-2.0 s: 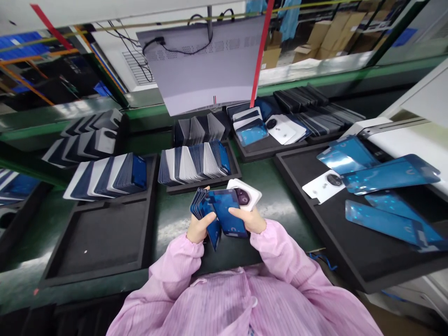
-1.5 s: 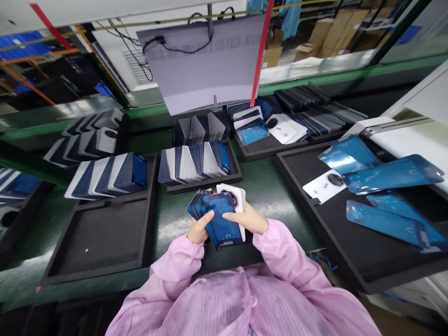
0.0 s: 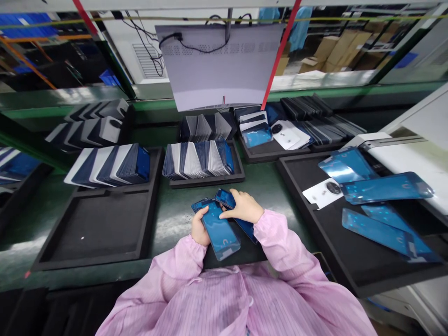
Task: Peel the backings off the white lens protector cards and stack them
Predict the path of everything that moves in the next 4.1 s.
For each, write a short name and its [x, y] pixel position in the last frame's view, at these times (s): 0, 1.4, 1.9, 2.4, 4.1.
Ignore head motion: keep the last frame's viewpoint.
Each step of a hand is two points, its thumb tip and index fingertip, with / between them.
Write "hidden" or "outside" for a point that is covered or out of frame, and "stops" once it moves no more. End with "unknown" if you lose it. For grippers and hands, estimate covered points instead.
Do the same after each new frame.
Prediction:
stack of white cards with blue backing: [223, 224] [219, 220] hidden hidden [231, 206]
pair of blue-backed cards: [387, 231] [387, 231] [367, 233] [375, 245] hidden
blue-backed card: [385, 189] [385, 189] [385, 189] [385, 189] [408, 184]
left hand: [211, 205]/[221, 208] [225, 235]/[224, 207] unknown
right hand: [220, 215]/[229, 193] [349, 227]/[366, 207] [375, 245]/[405, 243] [403, 260]/[399, 257] [405, 186]/[399, 181]

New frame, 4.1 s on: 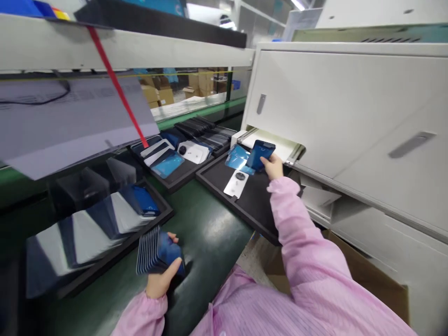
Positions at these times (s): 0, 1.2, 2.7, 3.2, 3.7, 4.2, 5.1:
stack of white cards with blue backing: [160, 253] [159, 250] [168, 244] [168, 247] [167, 251] [153, 247] [148, 254]
blue-backed card: [238, 158] [238, 158] [238, 158] [238, 158] [242, 158] [235, 149] hidden
left hand: [181, 253]/[179, 232] [187, 246]/[170, 228] [186, 253]/[178, 243] unknown
right hand: [261, 156]/[258, 154] [238, 183]/[245, 171] [172, 278]/[161, 223] [197, 264]/[176, 217] [245, 165]/[252, 155] [242, 159]/[242, 153] [161, 283]/[140, 203]

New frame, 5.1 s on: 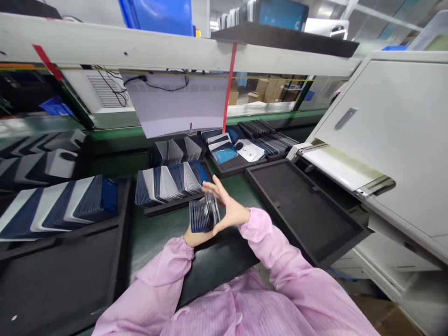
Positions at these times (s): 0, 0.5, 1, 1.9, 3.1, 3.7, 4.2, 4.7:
stack of white cards with blue backing: [205, 213] [218, 210] [214, 213] [207, 207] [204, 223] [206, 224] [210, 226] [212, 237]
left hand: [221, 227]/[215, 205] [227, 232]/[218, 204] [227, 228]/[218, 211] [228, 223]/[222, 209] [207, 238]/[216, 224] [207, 243]/[218, 238] [214, 259]/[222, 251] [206, 257]/[227, 251]
right hand: [215, 235]/[215, 174] [216, 235]/[220, 184] [222, 240]/[213, 196] [201, 237]/[224, 190] [210, 223]/[206, 213] [214, 224]/[208, 216] [218, 239]/[212, 246] [225, 240]/[190, 221]

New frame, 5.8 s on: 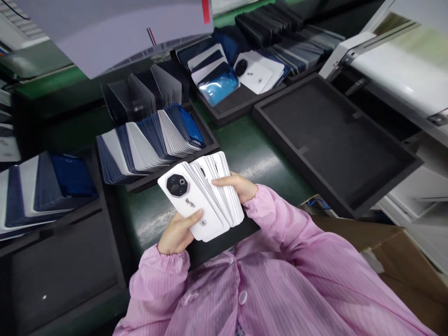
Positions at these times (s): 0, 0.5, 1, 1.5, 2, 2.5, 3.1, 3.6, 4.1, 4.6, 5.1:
stack of white cards with blue backing: [200, 197] [197, 196] [189, 193] [190, 192] [191, 191] [187, 191] [199, 197] [199, 194] [203, 189] [212, 176] [205, 194]
left hand: [203, 208]/[202, 190] [195, 201]/[190, 188] [179, 196]/[174, 184] [173, 196]/[168, 182] [174, 198]/[170, 184] [185, 201]/[181, 186] [215, 214]/[208, 194] [217, 217]/[186, 187] [212, 204]/[201, 195] [190, 204]/[200, 194] [196, 217]/[198, 191]
right hand: [211, 185]/[204, 180] [212, 193]/[201, 183] [212, 185]/[201, 180] [215, 165]/[200, 174] [226, 155]/[205, 171] [218, 198]/[201, 185] [211, 224]/[189, 187] [202, 226]/[211, 174] [201, 215]/[202, 188] [213, 176]/[212, 186] [213, 201]/[208, 199]

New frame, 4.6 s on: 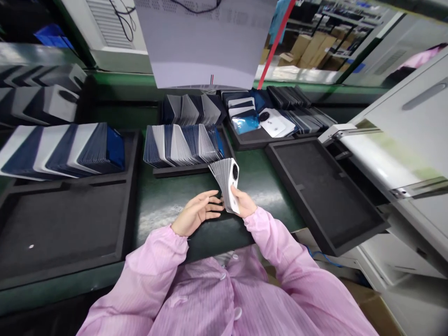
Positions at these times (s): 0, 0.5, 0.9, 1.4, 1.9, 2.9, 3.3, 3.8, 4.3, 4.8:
stack of white cards with blue backing: [227, 183] [221, 193] [212, 211] [206, 204] [199, 205] [204, 191] [202, 186] [204, 182] stops
left hand: [210, 196]/[217, 192] [214, 207]/[215, 190] [219, 224]/[223, 206] [208, 218]/[217, 198] [211, 224]/[214, 194] [210, 194]/[214, 180] [204, 198]/[206, 181] [207, 200]/[205, 183] [210, 198]/[206, 183] [209, 194]/[205, 182]
right hand: [229, 183]/[223, 191] [227, 201]/[218, 200] [220, 225]/[207, 213] [210, 211]/[199, 208] [208, 222]/[198, 213] [214, 210]/[209, 187] [216, 192]/[219, 180] [225, 182]/[227, 178] [222, 183]/[219, 180] [220, 185]/[218, 184]

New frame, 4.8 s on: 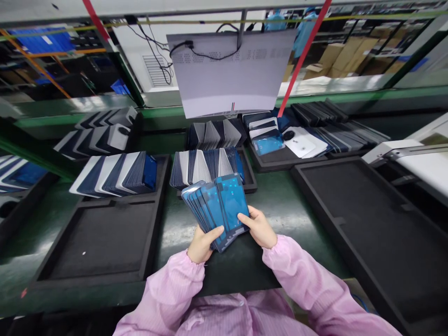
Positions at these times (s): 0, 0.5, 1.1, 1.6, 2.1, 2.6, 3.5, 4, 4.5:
left hand: [225, 226]/[222, 210] [221, 224]/[216, 209] [218, 222]/[214, 208] [216, 225]/[212, 209] [218, 226]/[213, 209] [217, 223]/[215, 207] [219, 220]/[214, 207] [218, 219]/[214, 209] [213, 215]/[213, 208]
right hand: [237, 215]/[235, 212] [250, 209]/[245, 206] [249, 213]/[243, 206] [252, 210]/[246, 202] [248, 210]/[245, 201] [247, 208]/[248, 201] [239, 217]/[243, 206] [241, 215]/[244, 203] [243, 214]/[245, 200]

